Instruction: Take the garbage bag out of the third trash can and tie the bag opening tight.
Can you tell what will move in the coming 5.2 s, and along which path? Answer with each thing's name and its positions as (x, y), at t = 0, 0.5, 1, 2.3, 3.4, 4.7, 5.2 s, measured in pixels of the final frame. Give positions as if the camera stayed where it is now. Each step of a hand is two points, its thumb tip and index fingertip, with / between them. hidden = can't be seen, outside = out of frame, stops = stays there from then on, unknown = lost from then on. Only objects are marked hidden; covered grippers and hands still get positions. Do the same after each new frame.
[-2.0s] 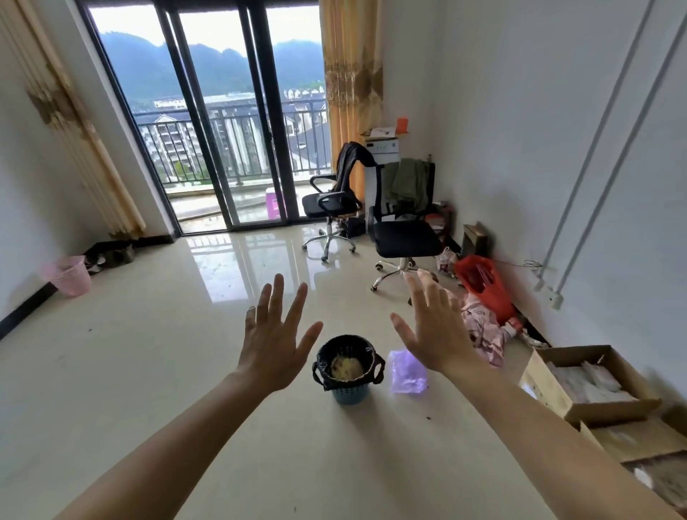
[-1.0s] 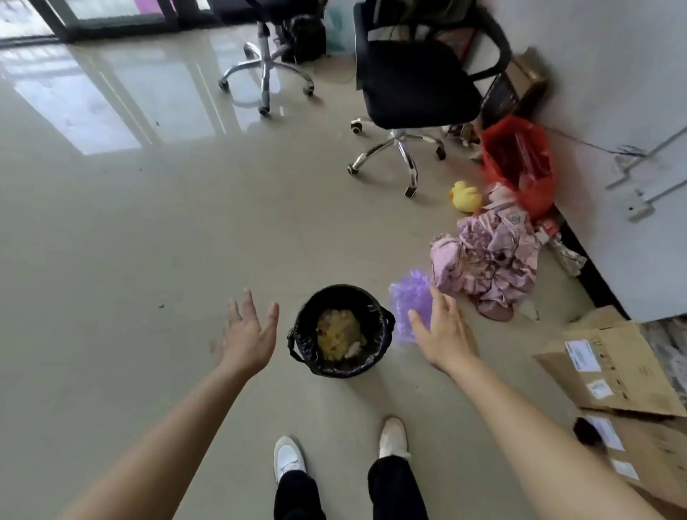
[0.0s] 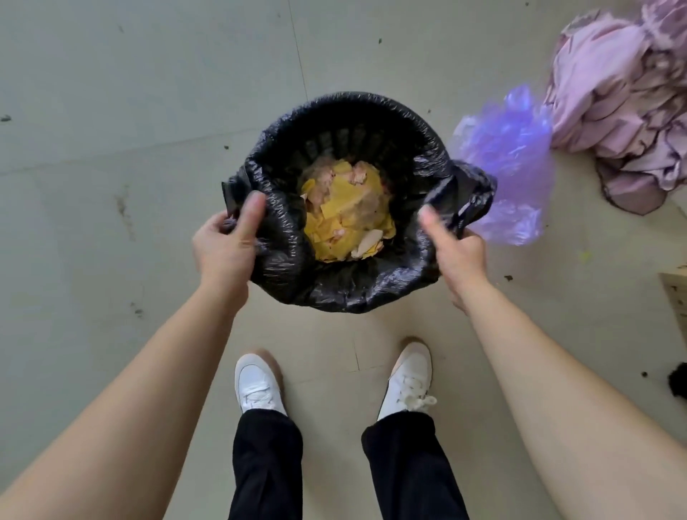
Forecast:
black garbage bag with food scraps: (349, 206) (386, 214) hidden outside (67, 263) (133, 303) (116, 300)
left hand: (254, 192)/(256, 213) (348, 214)/(314, 155) unknown
right hand: (425, 210)/(425, 228) (486, 204)/(484, 220) unknown

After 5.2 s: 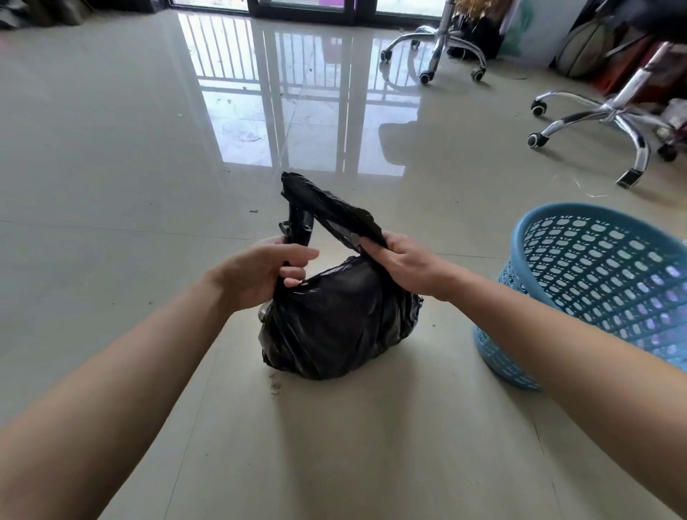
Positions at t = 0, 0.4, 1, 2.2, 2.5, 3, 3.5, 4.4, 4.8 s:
black garbage bag with food scraps: (338, 316) (340, 330) (341, 323) (281, 311) (304, 326) (320, 318) (328, 317) (356, 286) (364, 283)
left hand: (317, 256)/(293, 249) (331, 237)/(340, 258) (306, 219)/(322, 239) (309, 225)/(317, 216) (317, 254)/(322, 244) (280, 231)/(280, 214) (296, 200)/(325, 210) (297, 221)/(296, 230) (323, 242)/(325, 253)
right hand: (361, 239)/(346, 243) (340, 282)/(339, 300) (403, 143)/(396, 150) (357, 230)/(334, 214) (325, 267)/(313, 262) (333, 278)/(322, 281) (371, 187)/(351, 210) (396, 224)/(399, 237) (398, 238)/(399, 262)

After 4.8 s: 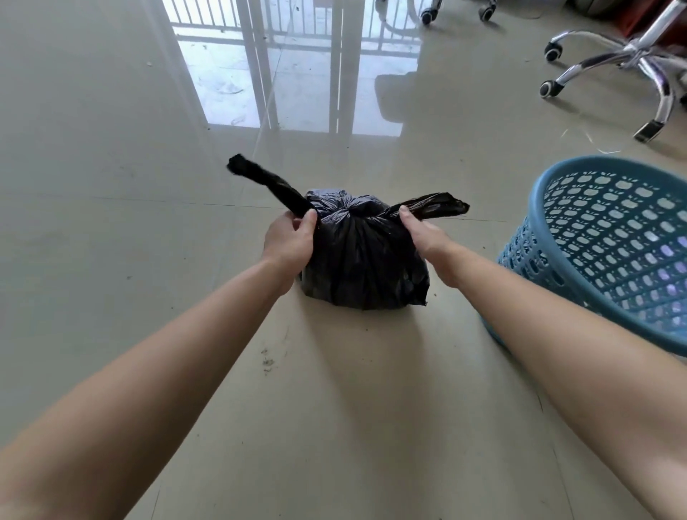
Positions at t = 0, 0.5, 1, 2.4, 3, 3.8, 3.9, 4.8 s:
black garbage bag with food scraps: (361, 252) (351, 253) (350, 278) (339, 297) (337, 321) (325, 268) (318, 268) (291, 273)
left hand: (313, 206)/(316, 218) (316, 172)/(330, 207) (279, 180)/(298, 196) (323, 249)/(318, 231) (333, 224)/(338, 244) (293, 187)/(290, 210) (298, 189)/(301, 207) (310, 227)/(275, 224)
right hand: (399, 200)/(399, 228) (409, 173)/(393, 183) (379, 219)/(380, 224) (339, 224)/(347, 248) (341, 179)/(338, 187) (400, 136)/(392, 138) (398, 141)/(388, 144) (337, 225)/(350, 245)

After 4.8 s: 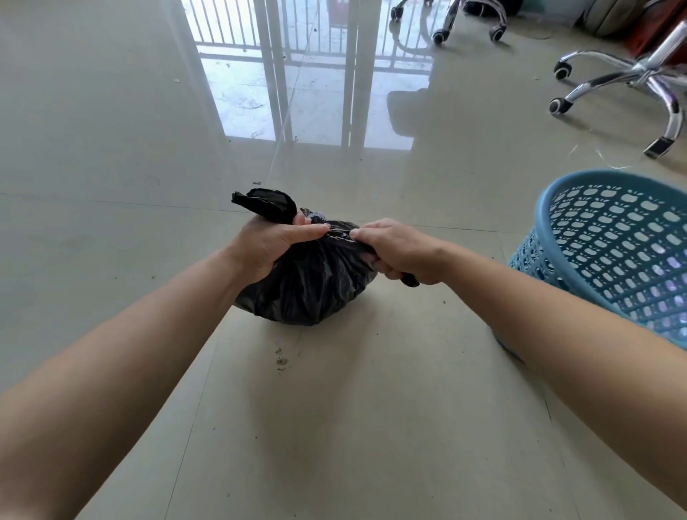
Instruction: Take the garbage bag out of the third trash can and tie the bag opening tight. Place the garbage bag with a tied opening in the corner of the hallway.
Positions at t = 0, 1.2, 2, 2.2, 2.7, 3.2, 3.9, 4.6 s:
black garbage bag with food scraps: (309, 274) (343, 306) (340, 310) (336, 318) (341, 316) (348, 309) (346, 306) (361, 281)
left hand: (327, 232)/(296, 228) (300, 235)/(292, 228) (314, 229)/(324, 227) (321, 243)/(321, 227) (333, 244)/(327, 239) (317, 234)/(324, 244) (308, 264)/(317, 248) (295, 190)/(300, 210)
right hand: (352, 230)/(365, 249) (346, 278)/(357, 274) (337, 283)/(334, 271) (339, 295)/(333, 283) (345, 239)/(345, 246) (389, 247)/(396, 240) (373, 240)/(366, 238) (386, 186)/(407, 181)

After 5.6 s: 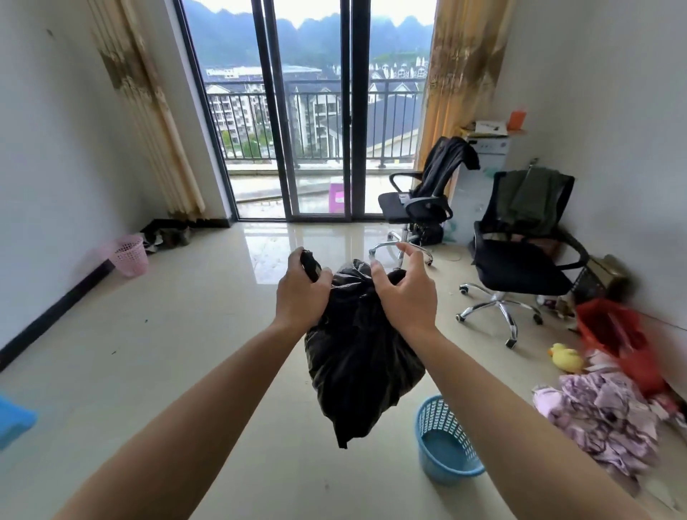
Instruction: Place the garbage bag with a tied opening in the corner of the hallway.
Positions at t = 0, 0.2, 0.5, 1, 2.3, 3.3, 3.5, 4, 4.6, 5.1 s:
black garbage bag with food scraps: (360, 352) (399, 364) (473, 404) outside outside hidden hidden hidden hidden hidden
left hand: (325, 267)/(308, 252) (354, 276)/(332, 258) (411, 306)/(376, 288) (528, 519)/(435, 472) outside unknown
right hand: (380, 260)/(399, 244) (417, 268)/(434, 249) (483, 288)/(483, 284) (632, 434)/(616, 381) outside unknown

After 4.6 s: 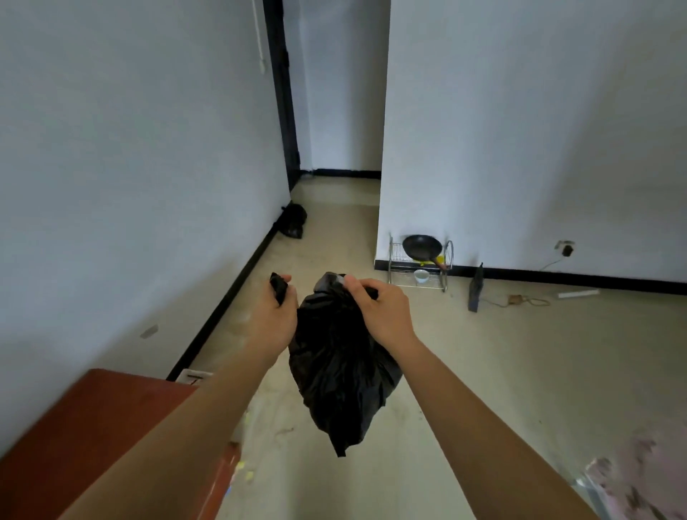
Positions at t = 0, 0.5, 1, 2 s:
black garbage bag with food scraps: (341, 362) (320, 222) (334, 177) (287, 149)
left hand: (290, 285)/(292, 279) (295, 182)/(297, 181) (314, 150)/(315, 151) (271, 143)/(272, 145)
right hand: (348, 276)/(343, 289) (325, 177)/(325, 188) (334, 151)/(334, 155) (289, 143)/(287, 145)

